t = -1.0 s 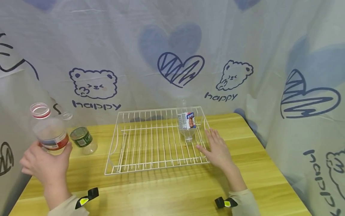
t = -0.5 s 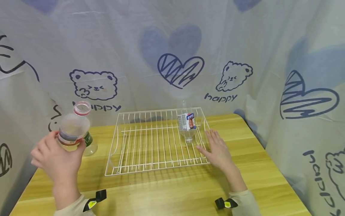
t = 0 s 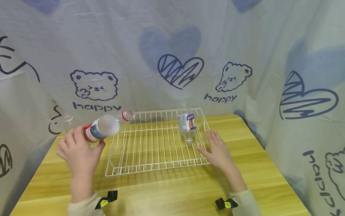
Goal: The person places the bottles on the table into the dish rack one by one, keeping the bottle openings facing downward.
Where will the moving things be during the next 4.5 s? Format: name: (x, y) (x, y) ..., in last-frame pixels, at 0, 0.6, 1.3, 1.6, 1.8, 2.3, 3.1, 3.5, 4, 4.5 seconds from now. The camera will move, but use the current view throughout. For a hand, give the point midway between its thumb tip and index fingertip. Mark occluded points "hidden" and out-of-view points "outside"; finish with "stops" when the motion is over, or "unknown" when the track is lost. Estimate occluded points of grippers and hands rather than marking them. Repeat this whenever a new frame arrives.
clear plastic bottle with red label: (102, 128) (126, 130) (143, 133) (147, 135) (151, 136) (154, 140) (156, 139) (159, 135) (163, 133) (156, 136)
left hand: (96, 133) (112, 133) (127, 134) (130, 134) (133, 135) (134, 134) (137, 133) stops

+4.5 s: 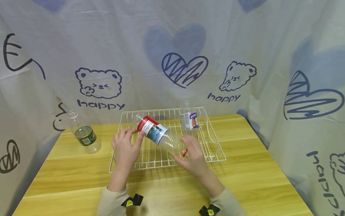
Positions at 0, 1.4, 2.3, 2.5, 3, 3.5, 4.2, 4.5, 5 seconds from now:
clear plastic bottle with red label: (160, 134) (147, 138) (123, 132) (124, 131) (130, 131) (134, 130) (152, 117) (161, 116) (162, 116)
left hand: (141, 130) (133, 129) (118, 125) (122, 125) (129, 126) (134, 124) (150, 109) (158, 106) (160, 105)
right hand: (175, 144) (164, 149) (176, 142) (185, 138) (201, 133) (203, 133) unknown

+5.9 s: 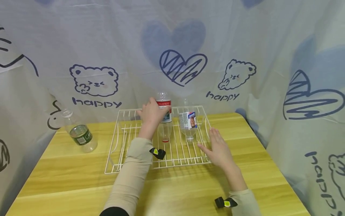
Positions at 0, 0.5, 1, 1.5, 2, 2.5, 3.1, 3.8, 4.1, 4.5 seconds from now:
left hand: (162, 104) (162, 103) (163, 104) (164, 104) (163, 104) (163, 101) (159, 93) (132, 106) (119, 114) (100, 121)

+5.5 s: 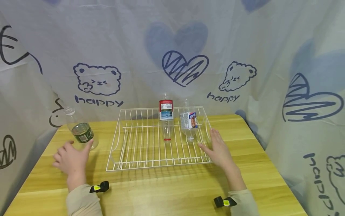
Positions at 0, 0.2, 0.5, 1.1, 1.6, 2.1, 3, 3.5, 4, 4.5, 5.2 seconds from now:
clear plastic bottle with green label: (81, 131) (81, 131) (81, 131) (82, 131) (82, 130) (81, 124) (107, 115) (132, 119) (148, 127) (157, 132) (163, 136)
left hand: (86, 139) (87, 140) (89, 141) (91, 140) (90, 140) (88, 135) (102, 125) (119, 126) (132, 127) (139, 129) (145, 130)

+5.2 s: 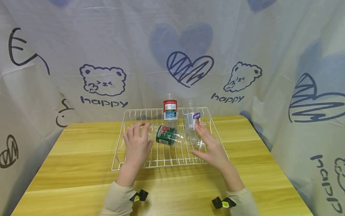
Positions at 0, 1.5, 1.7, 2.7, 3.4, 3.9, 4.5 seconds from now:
clear plastic bottle with green label: (171, 137) (174, 131) (170, 131) (157, 136) (153, 134) (139, 131) (129, 130)
left hand: (150, 131) (146, 126) (147, 127) (146, 127) (141, 124) (129, 121) (124, 121)
right hand: (191, 138) (188, 140) (184, 142) (171, 150) (169, 150) (177, 146) (199, 138)

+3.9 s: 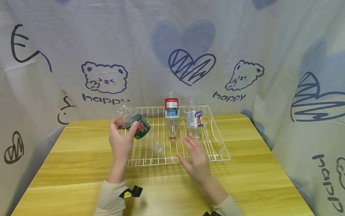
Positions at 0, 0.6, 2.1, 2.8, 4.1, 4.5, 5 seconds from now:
clear plastic bottle with green label: (141, 129) (131, 128) (142, 108) (148, 113) (151, 116) stops
left hand: (130, 119) (126, 119) (140, 94) (147, 99) (151, 102) stops
right hand: (178, 145) (200, 137) (209, 135) unknown

